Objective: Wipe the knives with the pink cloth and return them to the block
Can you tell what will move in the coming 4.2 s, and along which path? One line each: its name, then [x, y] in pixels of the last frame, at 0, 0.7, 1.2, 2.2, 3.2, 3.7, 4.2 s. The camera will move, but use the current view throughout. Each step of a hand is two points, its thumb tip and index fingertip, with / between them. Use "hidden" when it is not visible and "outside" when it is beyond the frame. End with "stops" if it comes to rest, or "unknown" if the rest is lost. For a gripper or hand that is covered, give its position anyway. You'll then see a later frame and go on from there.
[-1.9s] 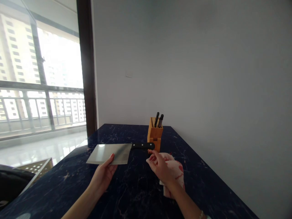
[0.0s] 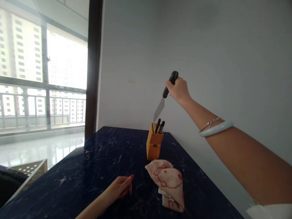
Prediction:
black-handled steel cleaver: [164, 99] [160, 109] [154, 118] stops
small black-handled paring knife: [158, 126] [158, 126] [158, 126] [160, 118] [121, 169] [119, 165] [134, 170]
pink patterned cloth: [168, 181] [168, 181] [168, 181] [168, 181] [168, 181] [168, 174] hidden
left hand: [134, 174]/[131, 193] [133, 175]/[131, 195] [133, 176]/[133, 193] [134, 176]/[134, 192] [127, 169]/[131, 166] [122, 166]/[125, 165] [131, 173]/[132, 181]
right hand: [167, 82]/[169, 86] [161, 94]/[163, 97] [151, 114]/[155, 114] [164, 103]/[162, 104] [138, 180]/[135, 175] [165, 180]/[158, 176] unknown

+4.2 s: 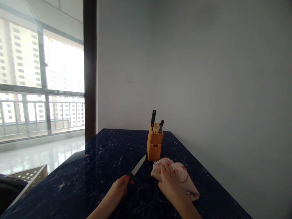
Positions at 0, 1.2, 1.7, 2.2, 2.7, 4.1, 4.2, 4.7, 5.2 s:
small black-handled paring knife: [134, 172] [138, 178] [137, 178] [138, 179] [140, 181] [137, 179] [137, 179] [137, 179] [139, 181]
left hand: [131, 175]/[133, 183] [136, 188]/[137, 187] [133, 184]/[135, 187] [133, 185]/[136, 190] [134, 186]/[136, 193] [133, 185]/[136, 189] [133, 186]/[136, 189] [134, 185]/[136, 189] [133, 186]/[136, 193]

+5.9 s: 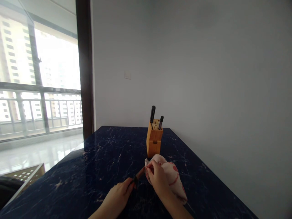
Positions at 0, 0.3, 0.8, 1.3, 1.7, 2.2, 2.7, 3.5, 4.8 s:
pink patterned cloth: [170, 176] [169, 178] [166, 179] [167, 177] [171, 176] [171, 176] [165, 179] stops
left hand: [132, 183]/[135, 188] [132, 183]/[136, 186] [132, 184]/[135, 185] [133, 184]/[136, 188] [132, 186]/[135, 190] [132, 184]/[135, 189] [133, 184]/[136, 185] [133, 184]/[135, 183] [132, 184]/[135, 181]
right hand: [149, 166]/[148, 170] [144, 173]/[142, 175] [141, 176]/[139, 177] [147, 169]/[145, 171] [157, 161]/[156, 163] [150, 167]/[148, 170] [142, 175]/[138, 176] [142, 176]/[140, 178] [144, 176]/[139, 175]

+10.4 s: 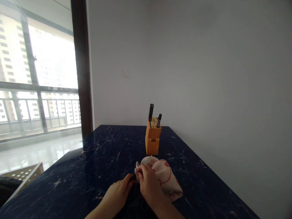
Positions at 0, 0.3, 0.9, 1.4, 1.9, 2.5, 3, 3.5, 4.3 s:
small black-handled paring knife: [134, 176] [134, 176] [134, 176] [136, 169] [137, 173] [138, 174] [136, 173] stops
right hand: [142, 174]/[137, 173] [142, 173]/[137, 173] [142, 174]/[137, 173] [143, 175]/[138, 175] [151, 161]/[148, 163] [154, 160]/[151, 160] [144, 170]/[139, 172] [141, 174]/[137, 175] [143, 172]/[139, 173]

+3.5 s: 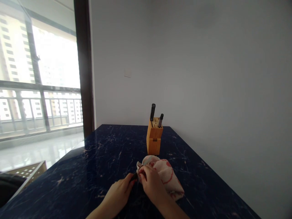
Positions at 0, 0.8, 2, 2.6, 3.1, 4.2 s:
small black-handled paring knife: [136, 175] [137, 174] [136, 175] [137, 173] [135, 167] [137, 174]
left hand: [133, 180]/[136, 179] [133, 179]/[137, 177] [133, 180]/[136, 179] [133, 179]/[136, 177] [131, 174]/[134, 170] [135, 177]/[137, 184]

